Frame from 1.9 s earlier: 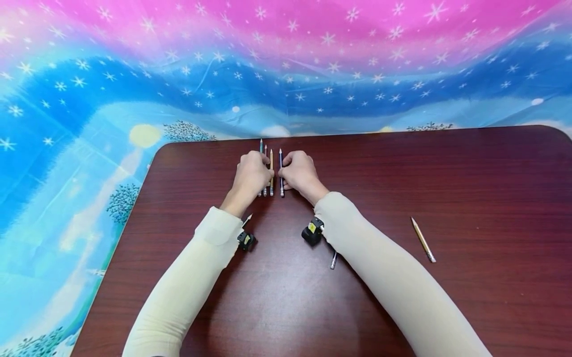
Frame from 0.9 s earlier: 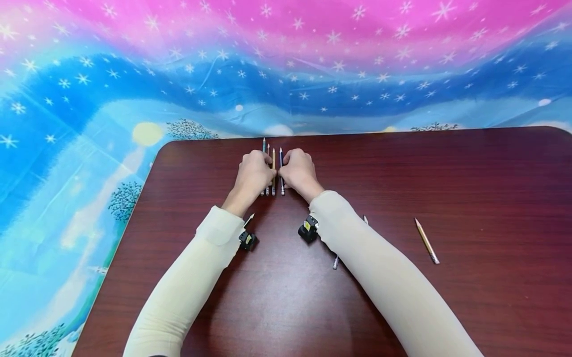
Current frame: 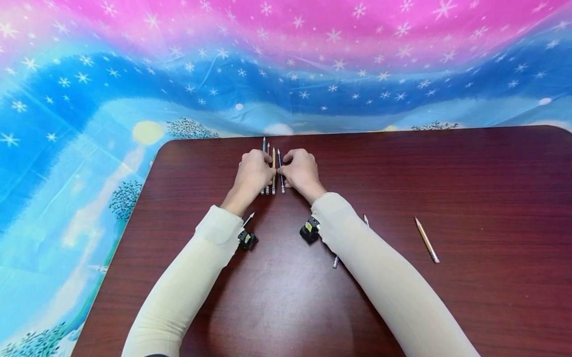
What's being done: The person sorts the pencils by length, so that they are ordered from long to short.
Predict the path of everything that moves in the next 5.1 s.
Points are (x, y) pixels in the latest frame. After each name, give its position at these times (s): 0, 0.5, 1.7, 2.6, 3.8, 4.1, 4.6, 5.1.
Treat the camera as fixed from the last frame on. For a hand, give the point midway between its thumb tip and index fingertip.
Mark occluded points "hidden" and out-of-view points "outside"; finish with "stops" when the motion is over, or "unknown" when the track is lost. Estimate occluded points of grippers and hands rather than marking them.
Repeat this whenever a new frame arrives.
left hand: (278, 165) (278, 164) (278, 164) (278, 163) (276, 163) (278, 175) (258, 203) (246, 221)
right hand: (283, 165) (284, 166) (283, 167) (283, 166) (288, 164) (296, 169) (334, 195) (361, 218)

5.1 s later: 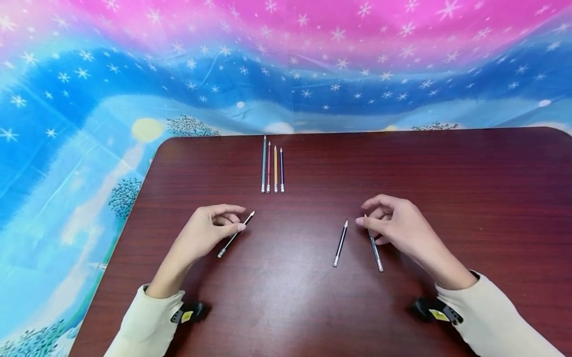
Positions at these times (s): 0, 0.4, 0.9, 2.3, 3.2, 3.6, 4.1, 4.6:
black pencil: (236, 235) (236, 235) (241, 239) (252, 231) (283, 175) (288, 171) (291, 170) (293, 171)
left hand: (247, 220) (246, 226) (250, 230) (257, 226) (287, 169) (292, 166) (296, 165) (297, 165)
right hand: (362, 217) (373, 226) (372, 235) (378, 236) stops

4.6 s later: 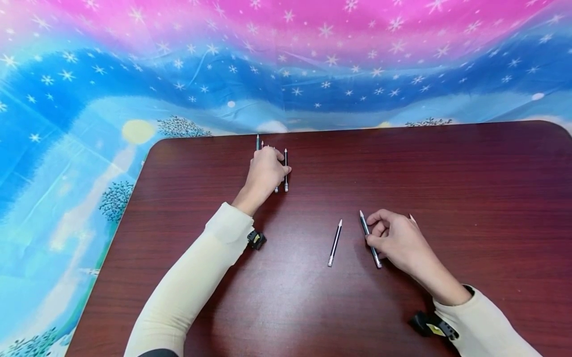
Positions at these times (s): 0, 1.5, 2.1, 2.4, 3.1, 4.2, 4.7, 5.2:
short teal pencil: (371, 239) (371, 238) (370, 235) (364, 228) (343, 203) (304, 173) (294, 168) (290, 167)
right hand: (372, 233) (371, 233) (371, 228) (366, 220) (346, 196) (305, 168) (295, 164) (295, 160)

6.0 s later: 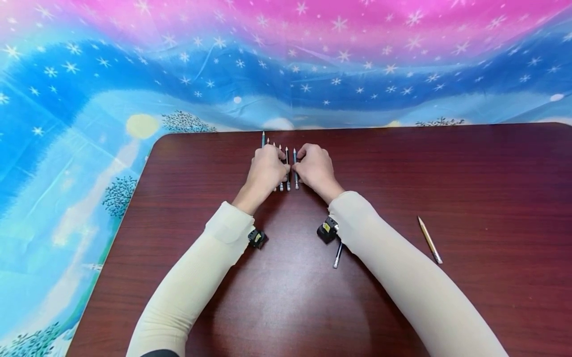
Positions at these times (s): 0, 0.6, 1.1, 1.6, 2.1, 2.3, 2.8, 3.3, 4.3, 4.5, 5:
left hand: (291, 163) (291, 163) (292, 163) (293, 163) (292, 163) (292, 162) (293, 160) (291, 161) (329, 206) (334, 213) (343, 231)
right hand: (300, 162) (299, 163) (298, 162) (298, 162) (298, 162) (298, 162) (298, 162) (300, 161) (376, 191) (387, 198) (413, 213)

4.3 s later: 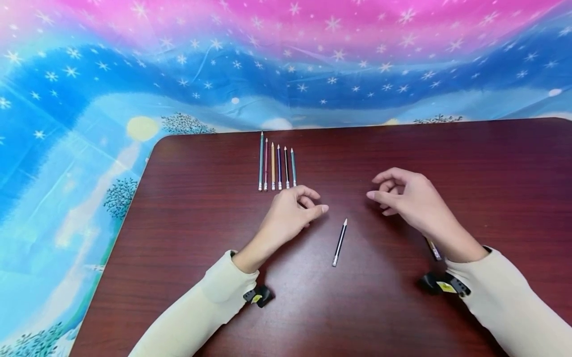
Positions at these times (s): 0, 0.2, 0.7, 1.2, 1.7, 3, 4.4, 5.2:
short dark purple pencil: (340, 242) (340, 242) (340, 242) (346, 244) (348, 239) (342, 224) (309, 166) (309, 168)
short tan pencil: (433, 248) (433, 248) (433, 248) (433, 248) (432, 238) (424, 233) (381, 207) (383, 206)
left hand: (327, 205) (332, 211) (341, 230) (352, 239) (354, 245) (342, 227) (310, 162) (309, 162)
right hand: (373, 190) (385, 196) (411, 210) (425, 224) (425, 232) (421, 226) (378, 201) (380, 202)

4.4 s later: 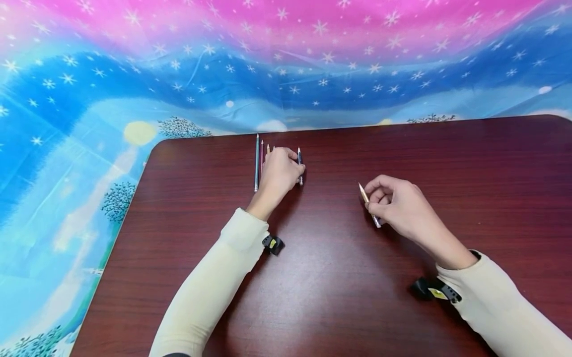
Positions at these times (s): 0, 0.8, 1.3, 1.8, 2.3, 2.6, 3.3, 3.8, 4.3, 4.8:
short tan pencil: (369, 205) (370, 205) (368, 203) (364, 201) (356, 198) (348, 189) (319, 171) (308, 168) stops
right hand: (371, 201) (372, 201) (369, 200) (364, 197) (356, 193) (350, 185) (320, 167) (308, 164) stops

